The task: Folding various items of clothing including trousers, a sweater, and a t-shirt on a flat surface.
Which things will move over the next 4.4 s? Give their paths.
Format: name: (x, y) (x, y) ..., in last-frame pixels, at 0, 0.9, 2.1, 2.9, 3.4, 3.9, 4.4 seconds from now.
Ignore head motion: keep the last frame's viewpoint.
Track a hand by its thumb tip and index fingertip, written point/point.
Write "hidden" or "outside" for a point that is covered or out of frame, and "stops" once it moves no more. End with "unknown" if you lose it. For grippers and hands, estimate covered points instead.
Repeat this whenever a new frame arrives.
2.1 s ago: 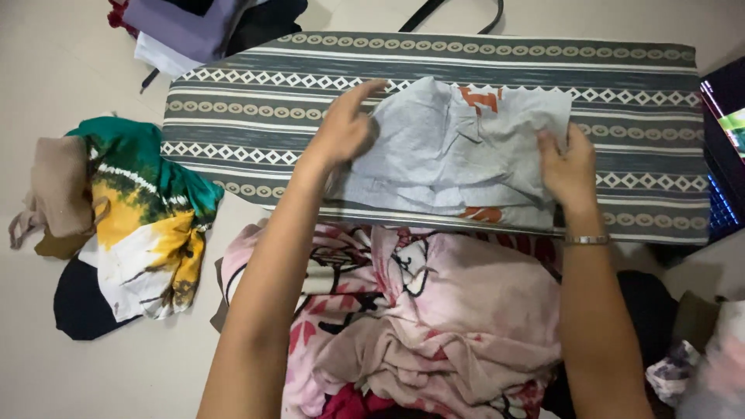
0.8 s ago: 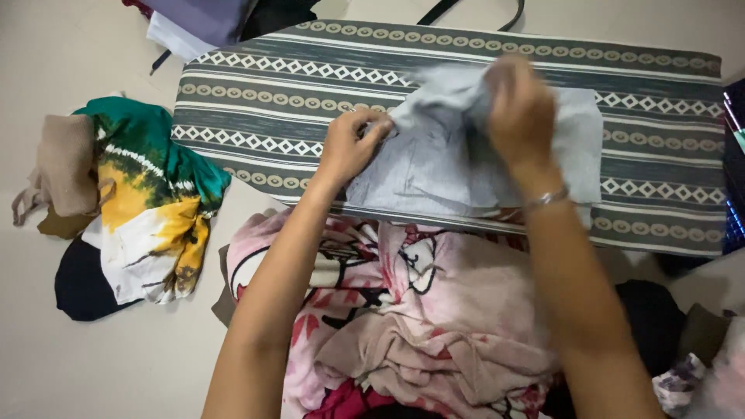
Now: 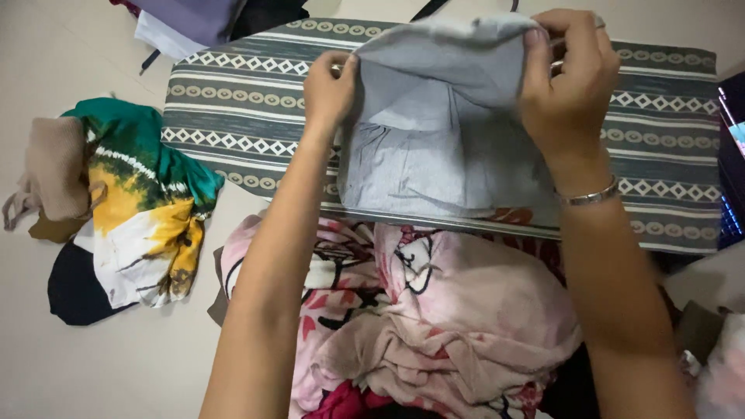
grey t-shirt with orange print: (448, 122) (465, 140) (464, 139) (465, 145) (459, 142) (462, 140) (444, 144)
left hand: (354, 59)/(347, 57) (367, 92)/(374, 82) (380, 156)/(373, 135) (405, 145)/(393, 110) (378, 136)/(372, 125) (384, 139)/(345, 119) (362, 137)/(337, 111)
right hand: (540, 35)/(537, 29) (448, 153)/(453, 151) (405, 199)/(406, 185) (451, 134)/(475, 115) (477, 121)/(490, 120) (468, 140)/(496, 112) (480, 147)/(496, 127)

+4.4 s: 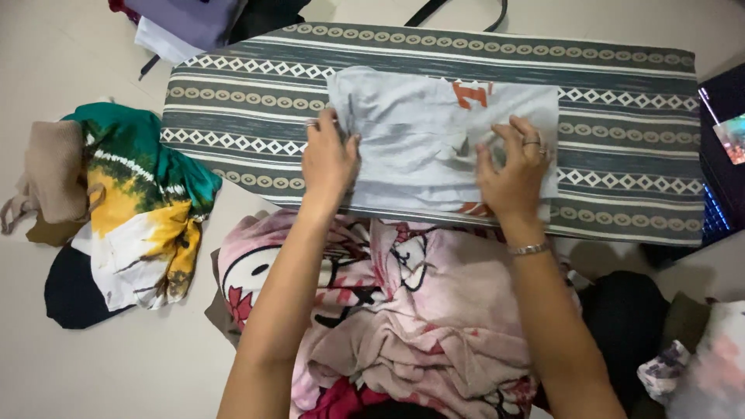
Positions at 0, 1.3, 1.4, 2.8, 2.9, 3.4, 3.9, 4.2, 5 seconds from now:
grey t-shirt with orange print: (442, 144) (432, 140) (435, 143) (369, 141) (368, 141) (370, 142) (368, 139) (369, 144) (397, 161)
left hand: (360, 138)/(335, 113) (386, 139)/(366, 103) (406, 147)/(404, 112) (330, 116)/(329, 111) (328, 115)/(322, 97) (383, 153)/(367, 118) (382, 153)/(365, 117) (379, 152)/(362, 121) (357, 154)/(354, 148)
right hand: (478, 148)/(494, 128) (458, 145)/(482, 122) (477, 143)/(510, 118) (375, 125)/(372, 102) (369, 142)/(375, 107) (411, 133)/(425, 108) (391, 167)/(400, 134) (392, 172)/(398, 122) (413, 222)/(399, 192)

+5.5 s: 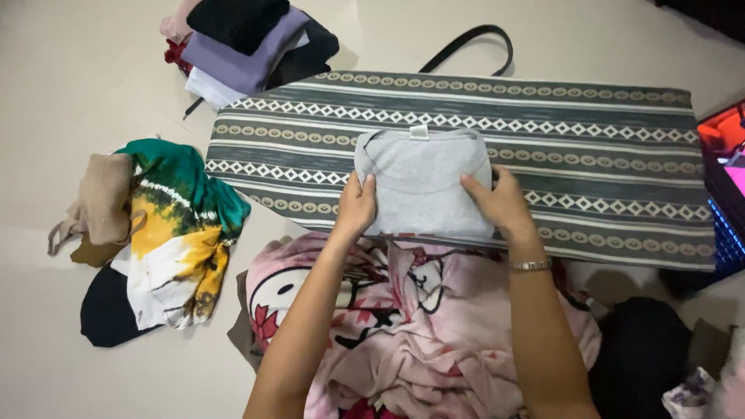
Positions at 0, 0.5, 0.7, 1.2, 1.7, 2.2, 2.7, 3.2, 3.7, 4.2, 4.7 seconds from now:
grey t-shirt with orange print: (423, 184) (495, 208) (580, 251) outside outside outside outside outside hidden hidden hidden
left hand: (371, 176)/(369, 171) (439, 179)/(442, 174) (509, 218)/(521, 201) outside outside outside outside (536, 261)/(553, 230) (247, 324)/(228, 304) outside outside
right hand: (462, 179)/(483, 172) (527, 221)/(541, 201) (602, 275)/(617, 251) outside outside outside outside (509, 273)/(559, 237) (262, 337)/(238, 301) outside (209, 418)/(219, 377)

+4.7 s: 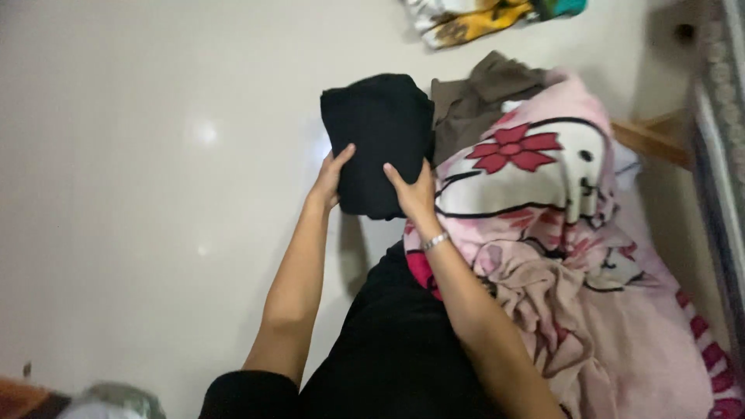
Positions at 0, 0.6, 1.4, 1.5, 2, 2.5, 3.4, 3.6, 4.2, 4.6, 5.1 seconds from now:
black trousers: (378, 142) (736, 184) outside outside outside outside outside outside outside outside outside
left hand: (352, 149)/(354, 143) (593, 134)/(606, 76) outside outside outside (741, 179)/outside outside outside outside outside outside
right hand: (385, 170)/(408, 154) (683, 216)/(664, 194) outside outside outside (712, 251)/outside outside outside outside outside outside

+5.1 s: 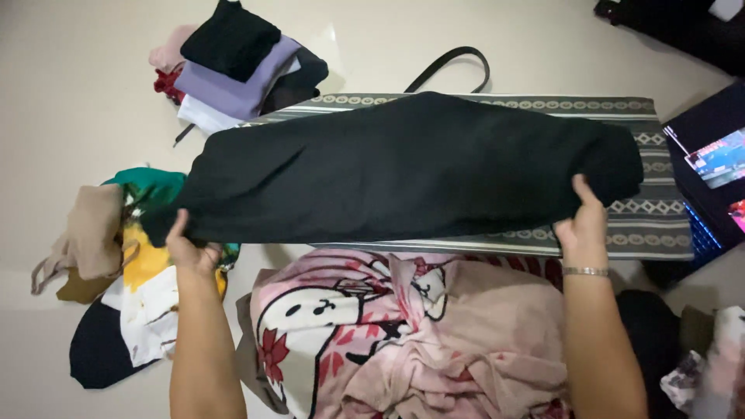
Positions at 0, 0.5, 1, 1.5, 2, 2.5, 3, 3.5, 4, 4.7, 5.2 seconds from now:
black trousers: (407, 169) (434, 157) (462, 158) (432, 158) (419, 152) (412, 151) (402, 142) (398, 145) (396, 144) (422, 158) (475, 154)
left hand: (176, 207)/(187, 191) (203, 181)/(201, 168) (243, 185)/(206, 166) (248, 180)/(225, 173) (243, 183)/(229, 178) (248, 182)/(234, 182) (234, 187)/(229, 185) (240, 175)/(238, 187) (234, 178)/(236, 188) (241, 178)/(232, 185) (382, 169)/(371, 137)
right hand: (592, 171)/(579, 157) (650, 169)/(653, 161) unknown

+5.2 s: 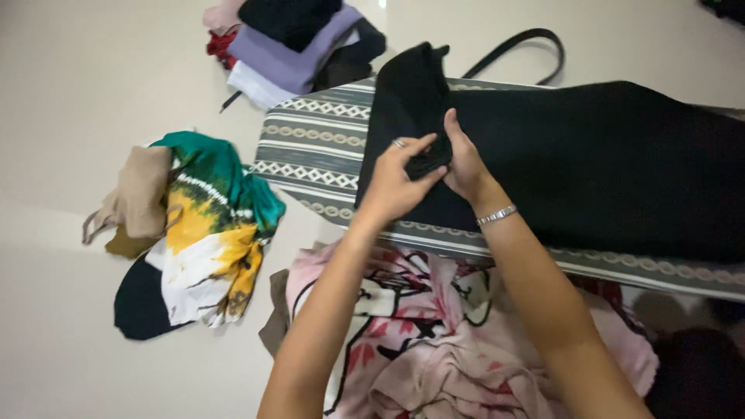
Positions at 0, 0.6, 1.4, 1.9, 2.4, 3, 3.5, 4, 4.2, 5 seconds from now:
black trousers: (547, 169) (595, 170) (583, 162) (583, 162) (577, 163) (538, 160) (588, 172) (600, 174) stops
left hand: (440, 174)/(434, 137) (462, 202)/(472, 171) (437, 178)/(416, 135) (431, 181)/(405, 138) (385, 157)/(367, 155) (323, 130)/(310, 128) (531, 168)/(509, 133) (494, 182)/(479, 139) (491, 183)/(474, 135) (438, 159)/(412, 136)
right hand: (456, 113)/(425, 124) (458, 138)/(468, 123) (416, 136)/(430, 101) (424, 124)/(451, 88) (428, 129)/(448, 98) (392, 168)/(397, 128) (544, 111)/(501, 113) (511, 139)/(531, 106) (468, 133)/(491, 96) (476, 144)/(494, 110)

